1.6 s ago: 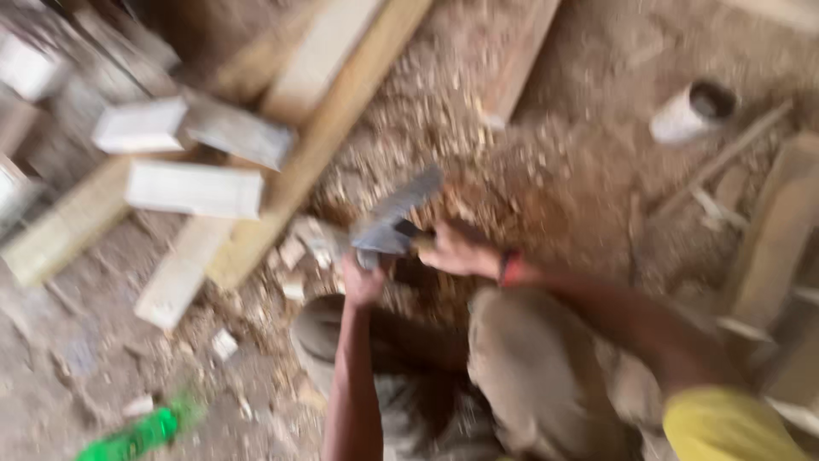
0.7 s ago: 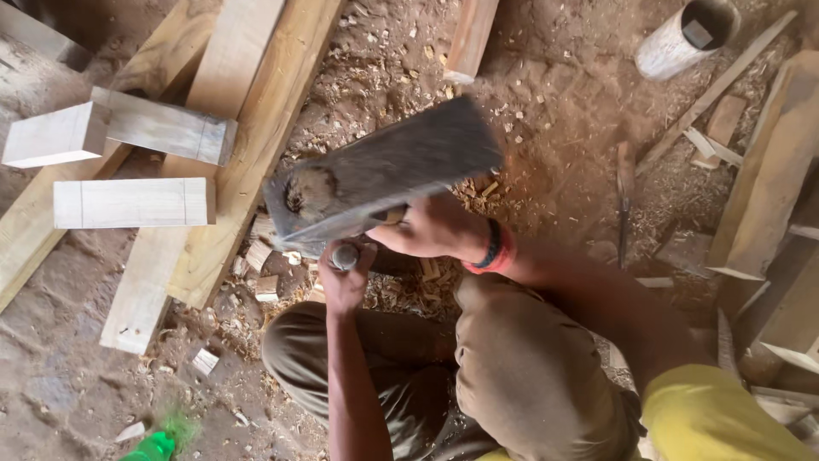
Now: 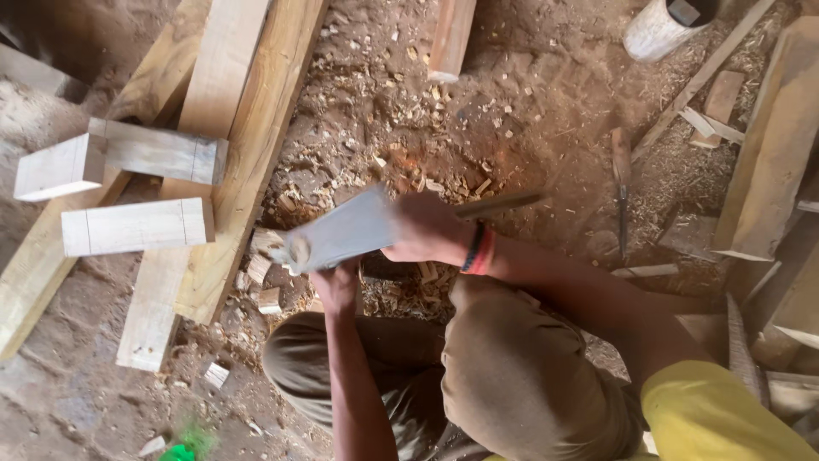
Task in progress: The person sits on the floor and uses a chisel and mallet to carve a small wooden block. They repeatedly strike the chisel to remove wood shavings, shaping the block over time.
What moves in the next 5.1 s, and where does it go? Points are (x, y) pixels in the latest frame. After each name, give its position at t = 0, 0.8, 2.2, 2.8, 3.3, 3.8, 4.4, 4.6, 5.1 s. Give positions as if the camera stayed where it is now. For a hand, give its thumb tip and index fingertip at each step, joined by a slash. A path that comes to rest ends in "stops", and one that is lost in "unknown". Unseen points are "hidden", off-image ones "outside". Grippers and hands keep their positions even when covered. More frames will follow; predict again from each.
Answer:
steel adze hammer with wooden handle: (343, 230) (349, 247) (507, 151) (512, 175) (483, 201) (477, 212) (433, 221) (357, 235) (423, 139)
chisel with round-topped handle: (342, 274) (344, 281) (319, 251) (333, 264) (311, 279) (310, 258) (323, 260) (326, 259) (332, 255)
left hand: (348, 254)/(335, 231) (358, 261)/(344, 250) (332, 246)/(327, 245) (348, 251)/(346, 247) (313, 261)/(312, 266) (332, 240)/(331, 251) (348, 253)/(348, 245) (347, 265)/(341, 242) (353, 245)/(351, 249)
right hand: (384, 233)/(390, 230) (382, 245)/(392, 244) (431, 170)/(436, 163) (430, 182)/(430, 186) (421, 222)/(421, 220) (483, 279)/(483, 274) (384, 241)/(383, 223) (380, 237)/(379, 219) (347, 227)/(352, 220)

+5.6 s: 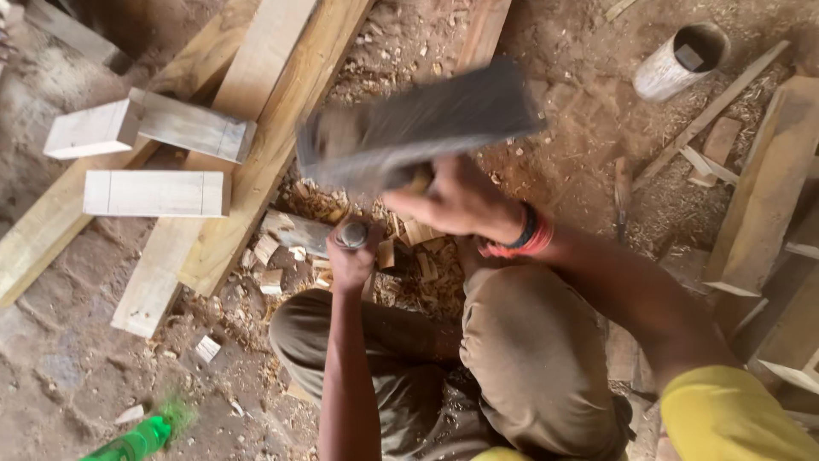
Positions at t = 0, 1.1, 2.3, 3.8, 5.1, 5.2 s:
steel adze hammer with wooden handle: (420, 128) (532, 177) (519, 190) (470, 192) (482, 227) (479, 228)
chisel with round-topped handle: (353, 236) (376, 246) (326, 251) (329, 242) (324, 258) (324, 259)
left hand: (377, 227)/(375, 232) (403, 244)/(409, 249) (336, 237)/(343, 240) (338, 227)/(345, 231) (335, 248)/(337, 249) (337, 247)/(340, 249)
right hand: (401, 202)/(402, 196) (455, 177)/(456, 185) (450, 181)/(458, 186) (455, 260)/(461, 251) (473, 271)/(486, 269) (470, 268)/(483, 266)

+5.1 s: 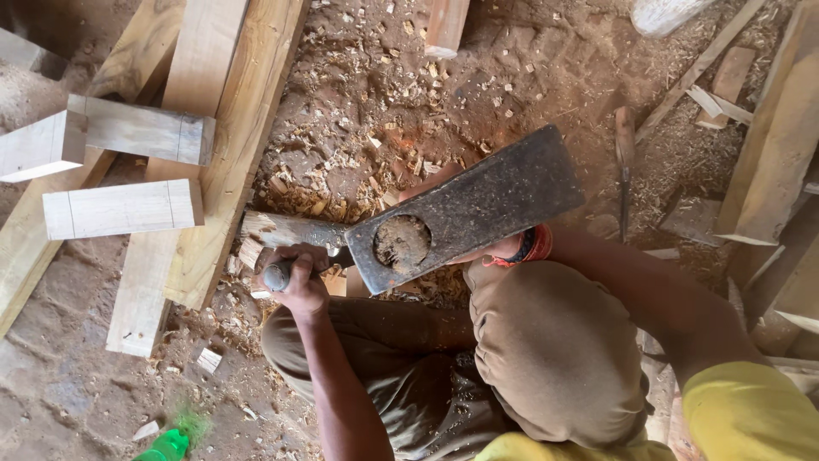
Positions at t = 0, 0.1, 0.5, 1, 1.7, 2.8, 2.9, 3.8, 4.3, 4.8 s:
steel adze hammer with wooden handle: (463, 211) (459, 214) (361, 242) (333, 240) (336, 215) (514, 137) (530, 132) (402, 216) (376, 151) (348, 183)
chisel with round-topped handle: (294, 269) (295, 269) hidden hidden (335, 264) (417, 244) (351, 241) hidden hidden (327, 257)
left hand: (306, 255)/(308, 257) (308, 254)/(311, 255) (349, 257)/(336, 252) (351, 243)/(328, 233) (346, 233)/(345, 237) (418, 231)/(418, 235) (363, 219)/(369, 225) (335, 250)/(328, 246) (333, 230)/(328, 240) (349, 237)/(343, 235)
right hand: (458, 261)/(471, 256) (453, 259)/(467, 254) (381, 236)/(399, 231) (378, 239)/(386, 227) (364, 229)/(376, 223) (437, 156)/(443, 161) (450, 144)/(456, 150) (394, 214)/(400, 208) (357, 204)/(368, 201) (376, 214)/(384, 205)

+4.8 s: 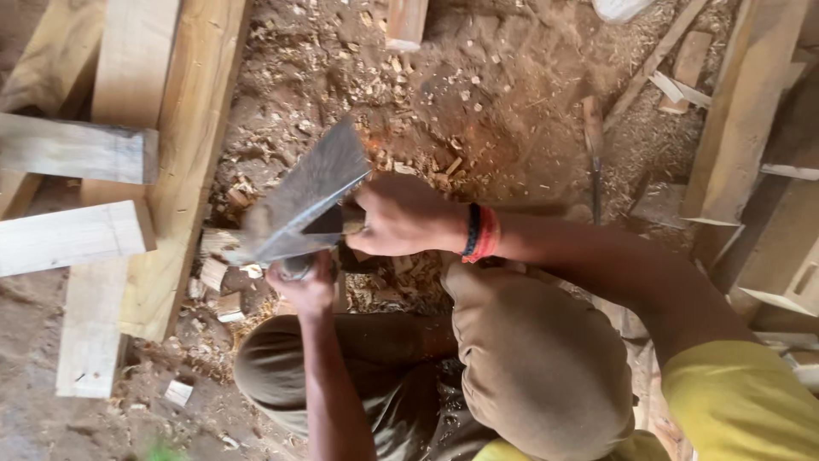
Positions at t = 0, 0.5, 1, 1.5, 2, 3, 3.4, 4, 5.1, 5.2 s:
steel adze hammer with wooden handle: (311, 195) (309, 257) (306, 266) (295, 269) (324, 250) (312, 264) (307, 254) (319, 249) (311, 220) (320, 215)
chisel with round-topped handle: (297, 266) hidden hidden hidden hidden hidden hidden hidden (299, 277) (272, 299)
left hand: (319, 243)/(312, 242) (339, 259)/(331, 252) (332, 259)/(327, 252) (332, 262)/(325, 256) (323, 260)/(314, 253) (324, 270)/(316, 259) (328, 268)/(319, 254) (331, 273)/(322, 258) (320, 263)/(313, 246) (303, 271)/(300, 256)
right hand: (345, 227)/(353, 216) (367, 255)/(371, 253) (354, 250)/(356, 245) (342, 253)/(336, 244) (336, 253)/(339, 245) (344, 250)/(358, 240) (361, 247)/(361, 241) (356, 242)/(368, 235) (353, 231)/(365, 226) (340, 229)/(351, 219)

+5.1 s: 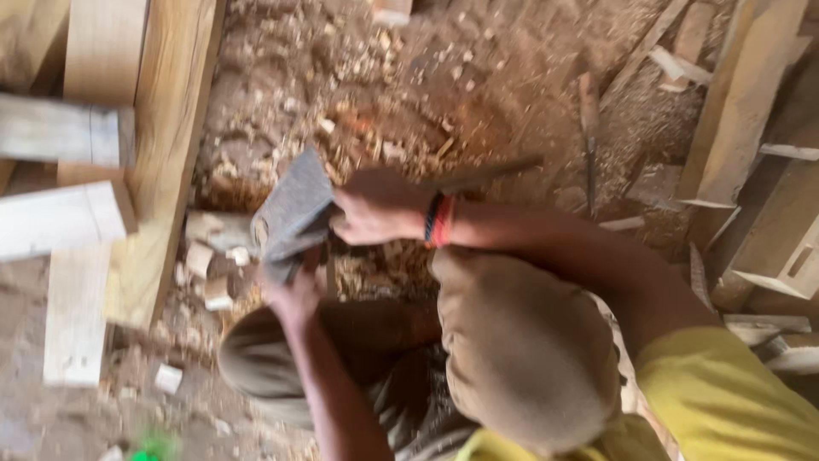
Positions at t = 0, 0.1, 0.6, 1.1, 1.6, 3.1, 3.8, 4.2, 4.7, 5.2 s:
steel adze hammer with wooden handle: (294, 209) (304, 204) (296, 244) (295, 229) (285, 223) (306, 248) (283, 246) (309, 248) (320, 240) (316, 245)
chisel with round-topped handle: (284, 268) (255, 292) hidden hidden hidden hidden hidden hidden hidden hidden
left hand: (306, 254)/(298, 235) (288, 262)/(284, 246) (315, 257)/(291, 236) (318, 242)/(307, 242) (310, 239)/(293, 229) (321, 252)/(301, 239) (323, 237)/(314, 234) (318, 251)/(311, 241) (309, 255)/(307, 246) (311, 260)/(304, 250)
right hand: (340, 220)/(352, 215) (326, 219)/(337, 209) (340, 235)/(353, 228) (345, 223)/(352, 217) (335, 225)/(340, 218) (336, 232)/(348, 224) (336, 234)/(336, 226) (324, 236)/(332, 223) (320, 249)/(328, 236) (332, 240)/(341, 233)

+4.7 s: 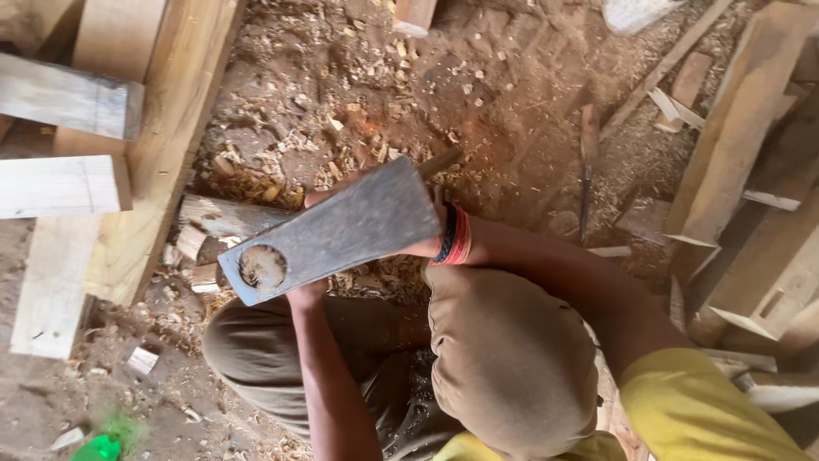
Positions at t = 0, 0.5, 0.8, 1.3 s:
steel adze hammer with wooden handle: (333, 232) (327, 236) (305, 223) (305, 228)
left hand: (314, 248)/(312, 239) (316, 253)/(309, 243) (324, 233)/(310, 222) (311, 243)/(302, 228)
right hand: (332, 240)/(341, 229) (344, 233)/(353, 227) (337, 225)/(356, 219) (335, 227)/(347, 223)

